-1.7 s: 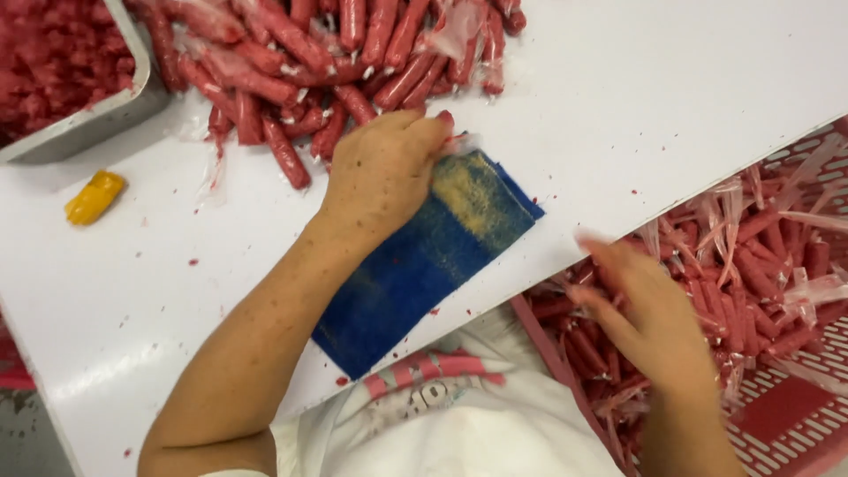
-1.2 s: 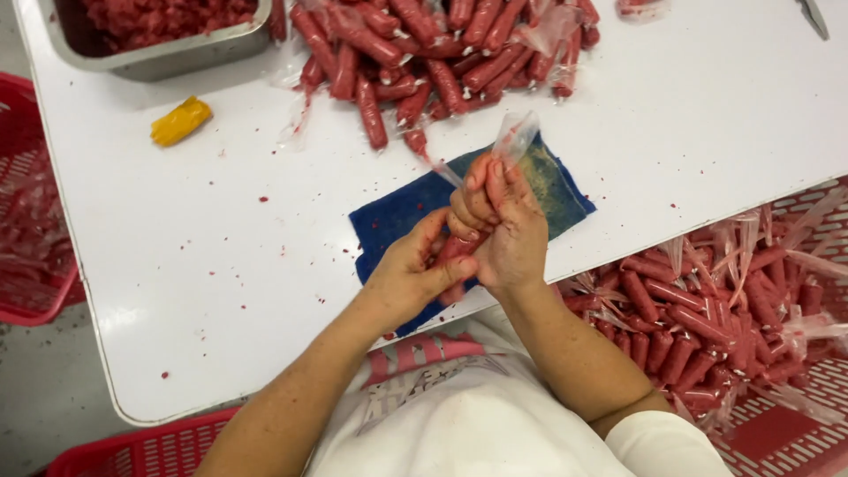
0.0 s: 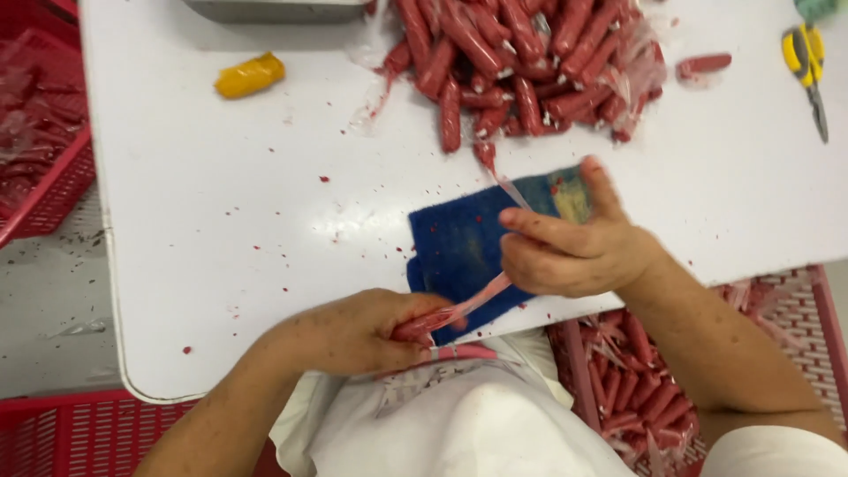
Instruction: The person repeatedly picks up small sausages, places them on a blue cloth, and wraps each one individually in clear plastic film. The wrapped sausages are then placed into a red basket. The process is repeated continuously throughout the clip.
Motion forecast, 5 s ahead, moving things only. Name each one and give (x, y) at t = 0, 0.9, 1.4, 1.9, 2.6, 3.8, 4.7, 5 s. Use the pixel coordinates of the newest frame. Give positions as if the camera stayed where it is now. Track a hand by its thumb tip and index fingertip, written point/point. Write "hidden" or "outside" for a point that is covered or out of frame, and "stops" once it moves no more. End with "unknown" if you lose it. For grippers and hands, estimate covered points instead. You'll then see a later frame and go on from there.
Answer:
red sausage in clear plastic: (416, 327) (423, 185) (488, 265) (482, 326) (503, 280) hidden hidden hidden
red sausage in clear plastic: hidden hidden hidden hidden hidden hidden (548, 257) (482, 281)
left hand: (433, 350)/(453, 317) (399, 160)/(423, 156) (432, 318)/(451, 301) (510, 319)/(514, 324) (512, 312)/(500, 279) outside (604, 285)/(578, 298) (442, 331)/(461, 337)
right hand: (476, 274)/(473, 266) (420, 173)/(361, 133) (472, 295)/(464, 293) (525, 312)/(532, 315) (502, 291)/(498, 294) (658, 349)/(658, 312) (543, 269)/(519, 269) (463, 324)/(454, 315)

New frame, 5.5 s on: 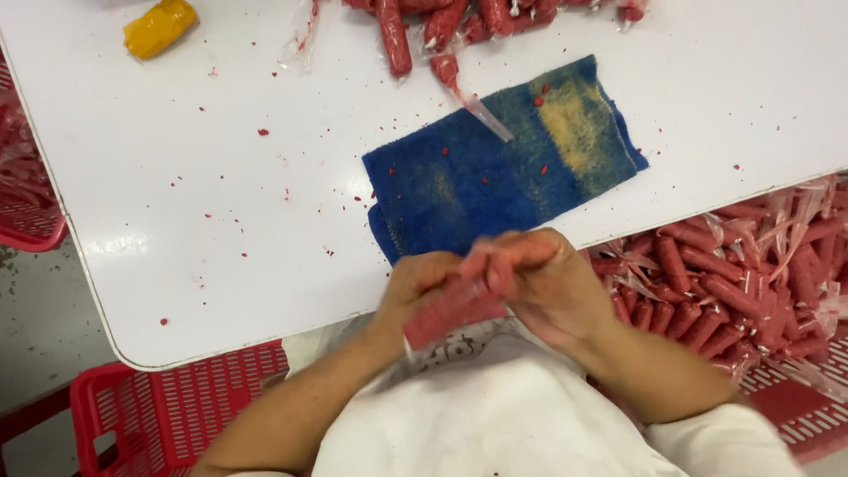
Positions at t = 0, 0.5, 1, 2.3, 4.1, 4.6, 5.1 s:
red sausage in clear plastic: (448, 310) (468, 239) (464, 210) (496, 211) hidden hidden hidden
red sausage in clear plastic: hidden hidden hidden hidden (266, 182) (169, 71) (273, 187)
left hand: (467, 285)/(472, 290) (469, 238)/(451, 223) (472, 245)/(435, 202) (506, 189)/(501, 213) (290, 200)/(280, 113) (204, 115)/(227, 108) (215, 118)/(249, 125)
right hand: (494, 280)/(498, 292) (472, 245)/(465, 252) (451, 214)/(466, 202) (505, 240)/(480, 245) (267, 124)/(287, 111) outside outside

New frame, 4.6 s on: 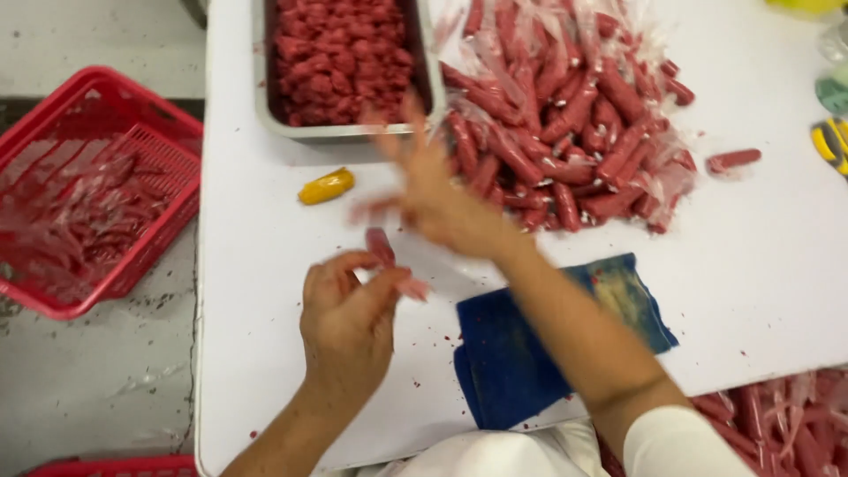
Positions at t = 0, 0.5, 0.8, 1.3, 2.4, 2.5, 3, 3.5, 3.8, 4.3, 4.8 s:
red sausage in clear plastic: (382, 249) (446, 344) (440, 298) (493, 354) (535, 378) (538, 375) (554, 378) hidden hidden hidden hidden
red sausage in clear plastic: hidden hidden hidden hidden hidden hidden hidden hidden (652, 133) (635, 256) (555, 379)
small scrap of red meat: hidden hidden hidden (393, 307) (393, 307) (393, 307) (393, 307) (403, 293) hidden hidden hidden
left hand: (396, 281)/(416, 279) (420, 291)/(433, 295) (442, 288)/(452, 300) (481, 420)/(494, 439) (563, 405)/(535, 368) (558, 397)/(529, 372) (568, 387)/(581, 385) (376, 303)/(389, 289) (369, 89)/(386, 89) (636, 274)/(624, 233) (571, 387)/(545, 393)
right hand: (410, 178)/(344, 184) (405, 159)/(359, 141) (460, 298)/(443, 315) (488, 414)/(472, 410) (546, 384)/(534, 377) (544, 373)/(536, 362) (549, 396)/(528, 349) (729, 412)/(743, 365) (624, 126)/(635, 140) (704, 244)/(743, 238) (613, 368)/(588, 359)

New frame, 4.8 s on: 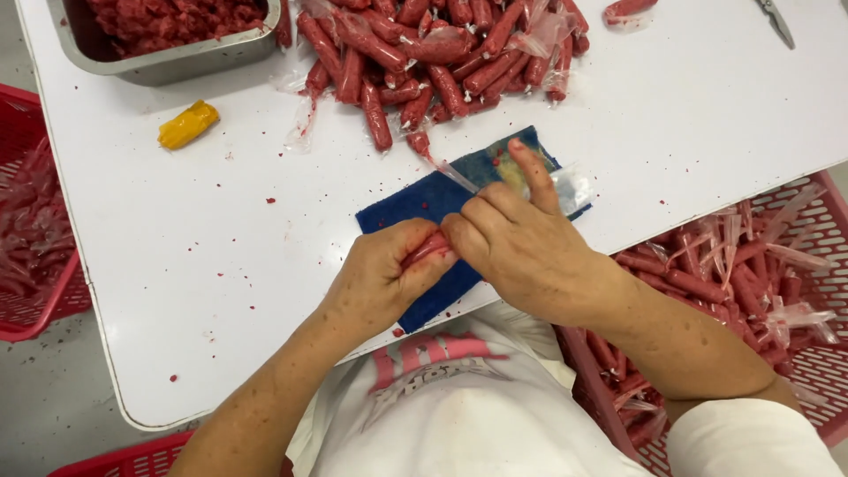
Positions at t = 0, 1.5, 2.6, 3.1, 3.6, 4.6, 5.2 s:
red sausage in clear plastic: (429, 248) (234, 174) (415, 227) (438, 261) (446, 247) hidden hidden
red sausage in clear plastic: hidden hidden hidden hidden hidden (486, 87) (334, 237)
left hand: (448, 253)/(428, 266) (224, 153)/(245, 149) (459, 277)/(462, 297) (460, 283)/(433, 256) (435, 248)/(434, 240) (485, 115)/(472, 114) (359, 245)/(333, 255)
right hand: (477, 221)/(456, 220) (261, 166)/(236, 187) (450, 250)/(447, 256) (445, 262)/(439, 266) (422, 254)/(445, 224) (605, 168)/(599, 135) (356, 199)/(362, 216)

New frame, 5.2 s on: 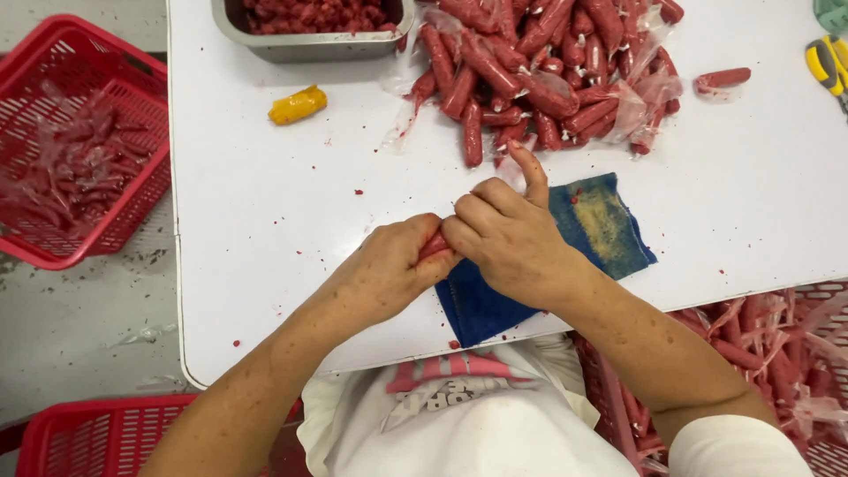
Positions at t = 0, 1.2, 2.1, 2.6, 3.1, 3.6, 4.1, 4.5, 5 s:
red sausage in clear plastic: (436, 244) (351, 224) (503, 264) (518, 237) (520, 261) (509, 246) (548, 280) hidden hidden
red sausage in clear plastic: (549, 94) (549, 94) (549, 94) (549, 94) (549, 94) (549, 94) (549, 94) (566, 86) (544, 99)
left hand: (456, 256)/(428, 259) (358, 219)/(365, 228) (476, 324)/(482, 328) (543, 284)/(538, 285) (531, 295)/(513, 279) (518, 285)/(502, 269) (544, 256)/(550, 262) (548, 94)/(554, 87) (499, 174)/(502, 169)
right hand: (471, 213)/(467, 229) outside (521, 312)/(490, 312) (551, 267)/(544, 271) (527, 276)/(519, 264) (510, 254)/(509, 246) (538, 283)/(521, 258) (675, 336)/(671, 309) (549, 117)/(559, 89)

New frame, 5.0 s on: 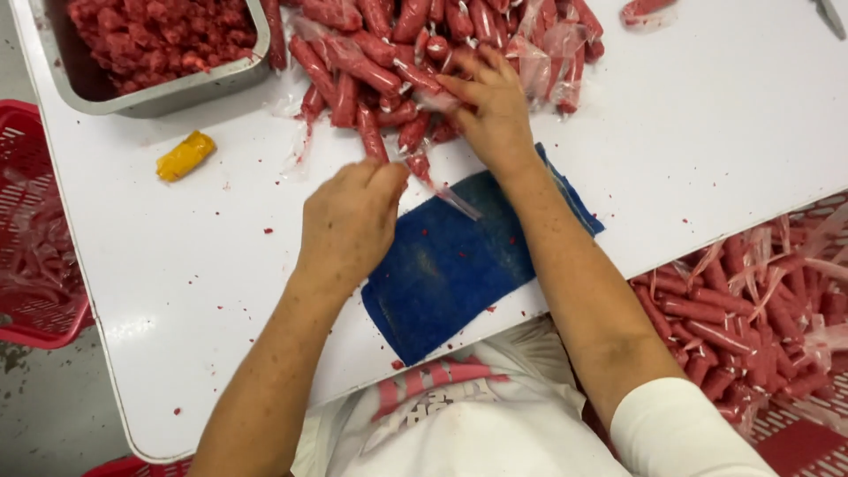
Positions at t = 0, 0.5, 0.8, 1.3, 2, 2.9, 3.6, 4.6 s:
red sausage in clear plastic: (432, 90) (429, 226) (411, 288) (338, 267) (272, 309) (421, 278) (415, 290) (395, 266)
left hand: (389, 188)/(392, 181) (437, 240)/(440, 212) (418, 300)/(404, 302) (364, 320)/(359, 260) (274, 308)/(293, 319) (409, 360)/(416, 361) (404, 285)/(399, 286) (444, 322)/(428, 303)
right hand: (447, 106)/(446, 75) (483, 156)/(469, 141) (467, 285)/(410, 250) (330, 300)/(343, 302) outside (419, 341)/(401, 337) (420, 290)/(416, 302) (406, 268)/(406, 261)

